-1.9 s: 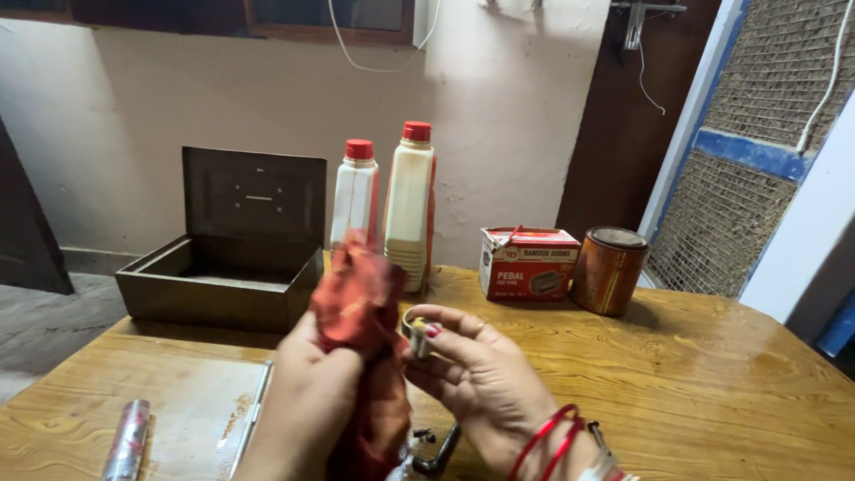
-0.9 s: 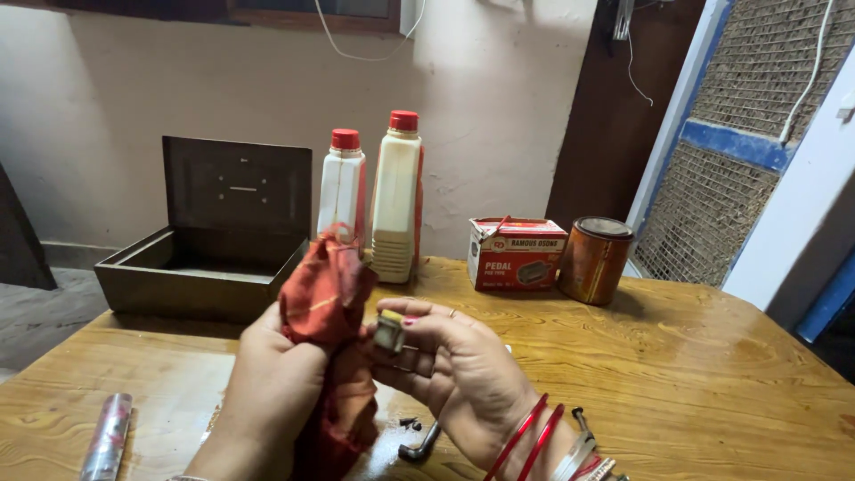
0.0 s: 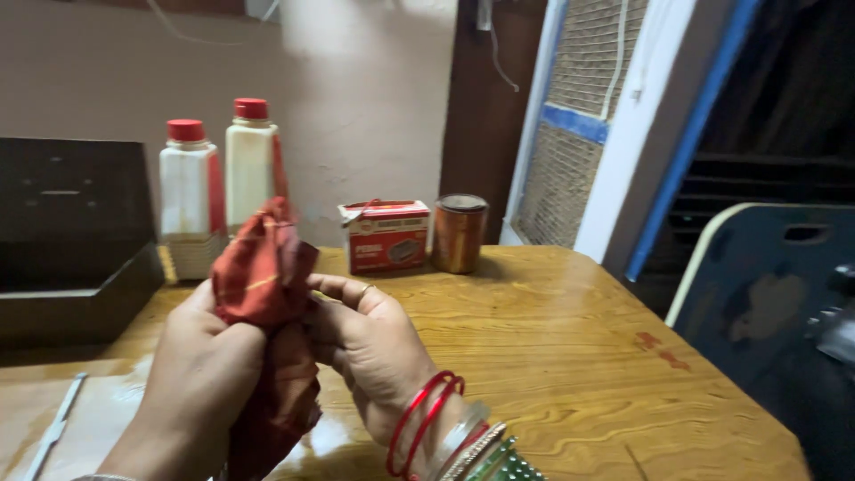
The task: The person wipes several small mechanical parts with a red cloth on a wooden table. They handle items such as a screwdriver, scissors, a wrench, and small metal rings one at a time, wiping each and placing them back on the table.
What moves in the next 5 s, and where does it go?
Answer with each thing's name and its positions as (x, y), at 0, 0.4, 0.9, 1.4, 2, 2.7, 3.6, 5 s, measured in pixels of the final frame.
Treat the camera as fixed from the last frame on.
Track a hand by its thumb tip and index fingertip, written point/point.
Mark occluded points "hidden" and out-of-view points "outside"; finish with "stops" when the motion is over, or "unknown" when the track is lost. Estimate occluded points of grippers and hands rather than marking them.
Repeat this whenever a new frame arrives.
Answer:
red cloth: (271, 321) (431, 300) (467, 293) (275, 265) (174, 302) (208, 314) (258, 336) (202, 348)
small off-white and brass fitting: (409, 282) (479, 263) hidden hidden hidden hidden hidden hidden
L-shaped metal wrench: hidden hidden hidden hidden hidden (284, 327) hidden (246, 384)
left hand: (275, 323)/(289, 270) (425, 311)/(442, 266) (474, 283)/(477, 256) (283, 237)/(283, 220) (165, 303)/(170, 248) (181, 340)/(214, 264) (225, 353)/(239, 338) (199, 361)/(219, 325)
right hand: (312, 293)/(299, 282) (495, 257)/(483, 242) (773, 391)/(759, 395) (704, 330)/(731, 310) (267, 424)/(272, 426) (324, 307)/(321, 307) (287, 281)/(266, 308) (235, 322)/(221, 326)

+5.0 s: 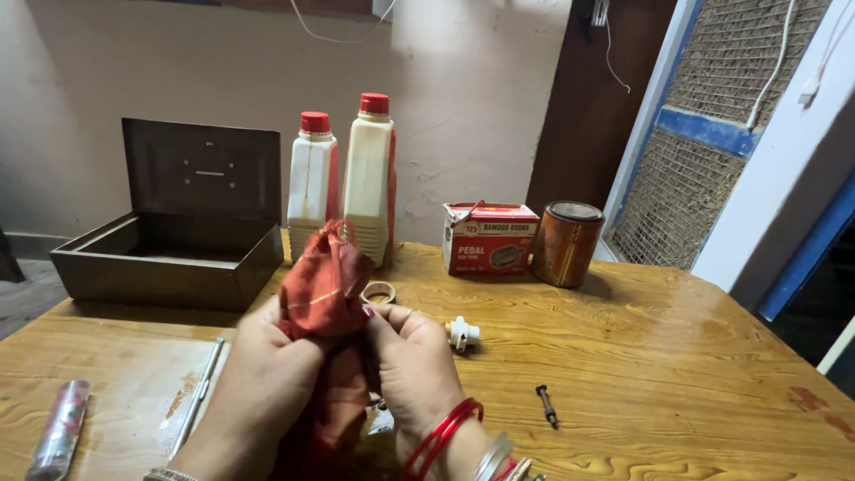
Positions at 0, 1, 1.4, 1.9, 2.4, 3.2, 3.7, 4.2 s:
red cloth: (331, 327) (300, 338) (305, 332) (352, 319) (342, 323) (221, 336) outside outside
L-shaped metal wrench: (371, 370) hidden hidden hidden hidden hidden outside hidden
left hand: (329, 340)/(347, 307) (312, 289)/(320, 304) (322, 296)/(327, 298) (352, 336)/(348, 302) (354, 326)/(364, 312) (241, 341)/(253, 309) outside outside
right hand: (361, 307)/(348, 309) (335, 331)/(318, 322) (339, 324)/(319, 316) (376, 291)/(369, 287) (372, 292)/(361, 286) (257, 304)/(231, 301) outside outside

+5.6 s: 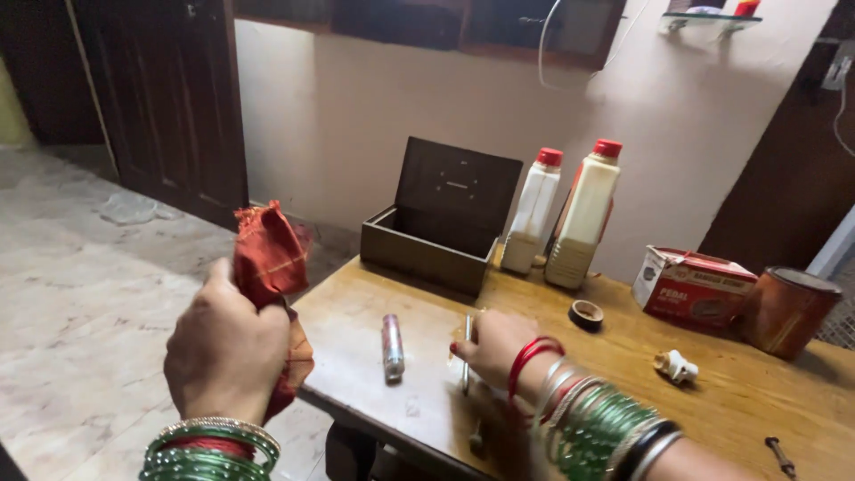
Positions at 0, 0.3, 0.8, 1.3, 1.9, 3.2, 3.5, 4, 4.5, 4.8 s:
red cloth: (275, 281) (321, 257) (452, 261) (517, 286) (502, 286) (573, 316) (564, 321) (568, 328) (564, 325) (554, 317)
thin silver metal rod: (468, 353) (463, 335) (532, 320) hidden hidden hidden hidden hidden hidden (583, 280)
left hand: (265, 302)/(247, 277) (316, 277)/(301, 255) (458, 261)/(439, 248) (523, 291)/(517, 268) (511, 282)/(501, 267) (573, 323)/(594, 283) (566, 332)/(570, 310) (562, 337)/(573, 318) (556, 333)/(566, 321) (555, 323)/(562, 317)
right hand: (451, 348)/(477, 348) (465, 349)/(483, 350) (542, 318)/(537, 326) (520, 319)/(514, 310) (528, 318)/(517, 317) (592, 292)/(566, 292) (604, 290)/(564, 293) (600, 298)/(587, 290) (603, 290)/(599, 287) (576, 290)/(567, 287)

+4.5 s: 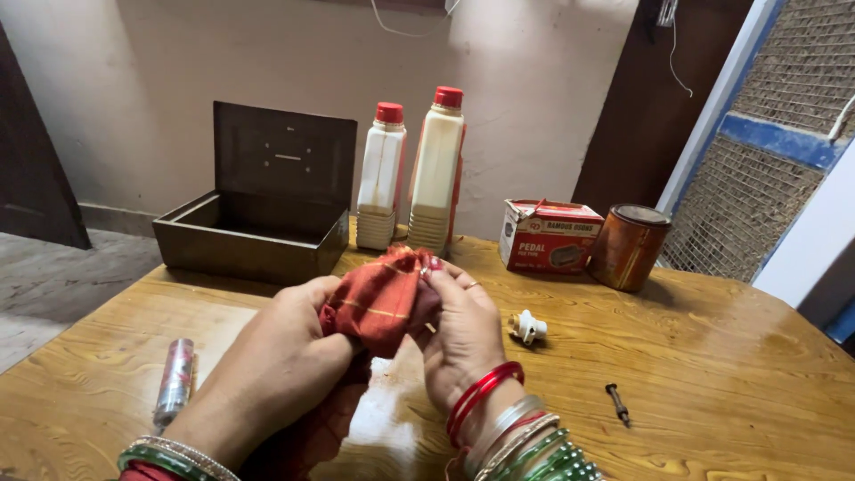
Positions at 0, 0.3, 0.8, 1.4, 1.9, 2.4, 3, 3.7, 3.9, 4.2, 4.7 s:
red cloth: (374, 321) (356, 313) (145, 279) outside outside outside outside (319, 281) (379, 280) (380, 286) (374, 294)
thin silver metal rod: hidden (412, 257) (433, 279) (89, 437) hidden hidden hidden hidden hidden hidden hidden
brass hex bolt: (274, 480) (274, 480) (274, 480) (274, 480) (274, 480) (274, 480) (262, 477) (341, 328) hidden hidden hidden
left hand: (362, 332)/(378, 315) (356, 321)/(370, 312) (144, 277)/(157, 251) outside outside outside outside (287, 315)/(289, 263) (339, 315)/(339, 269) (350, 315)/(351, 266) (361, 316)/(368, 275)
right hand: (435, 265)/(433, 261) (404, 270)/(396, 268) (466, 265)/(457, 266) (87, 408)/(93, 397) outside outside outside (350, 308)/(332, 305) (366, 310)/(346, 308) (375, 312)/(357, 303) (381, 311)/(374, 313)

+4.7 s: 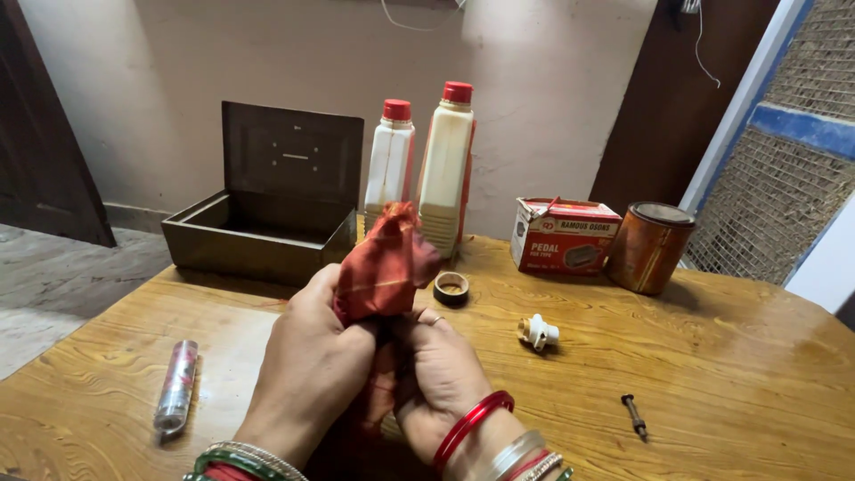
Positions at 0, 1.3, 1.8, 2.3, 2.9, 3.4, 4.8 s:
red cloth: (382, 294) (355, 302) (316, 309) (26, 359) outside outside outside
brass hex bolt: hidden hidden hidden (171, 380) outside hidden hidden
small clear bottle with pink cap: (176, 386) (176, 386) (176, 386) (176, 386) (176, 386) (176, 386) (242, 334)
left hand: (368, 317)/(376, 274) (371, 317)/(369, 282) (322, 326)/(336, 296) (43, 325)/(52, 302) outside outside outside
right hand: (390, 312)/(383, 313) (377, 310)/(362, 306) (335, 327)/(317, 307) (166, 379)/(164, 353) outside outside (233, 349)/(259, 350)

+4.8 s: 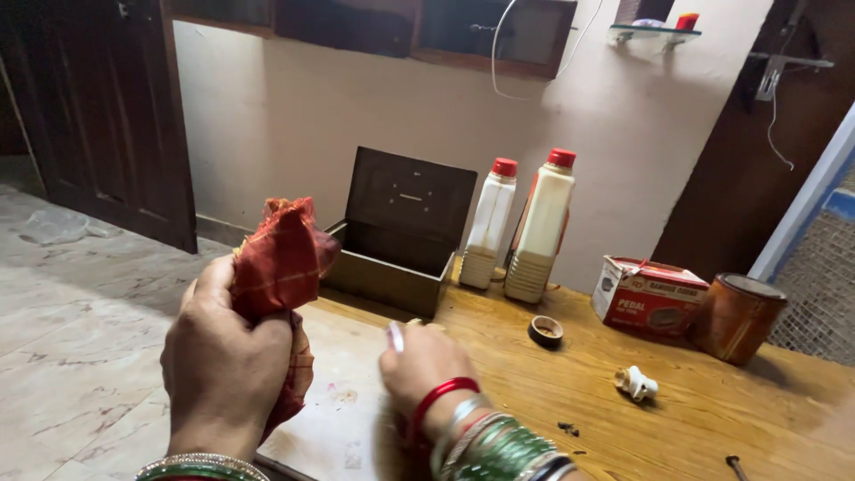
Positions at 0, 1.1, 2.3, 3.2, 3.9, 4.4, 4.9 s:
red cloth: (283, 281) (287, 268) (511, 313) (493, 327) (497, 326) (465, 331) (469, 330)
small clear bottle with pink cap: (397, 338) hidden (301, 322) stops
thin black bolt with nut: (737, 469) (737, 469) (537, 349) hidden hidden hidden hidden
left hand: (274, 313)/(263, 272) (285, 293)/(261, 256) (509, 336)/(502, 289) (500, 342)/(500, 314) (495, 340)/(488, 298) (474, 321)/(483, 323) (482, 322)/(485, 308)
right hand: (393, 349)/(404, 353) (321, 319)/(353, 283) (534, 334)/(528, 325) (506, 343)/(500, 326) (515, 327)/(502, 339) (503, 325)/(492, 331) (504, 329)/(493, 335)

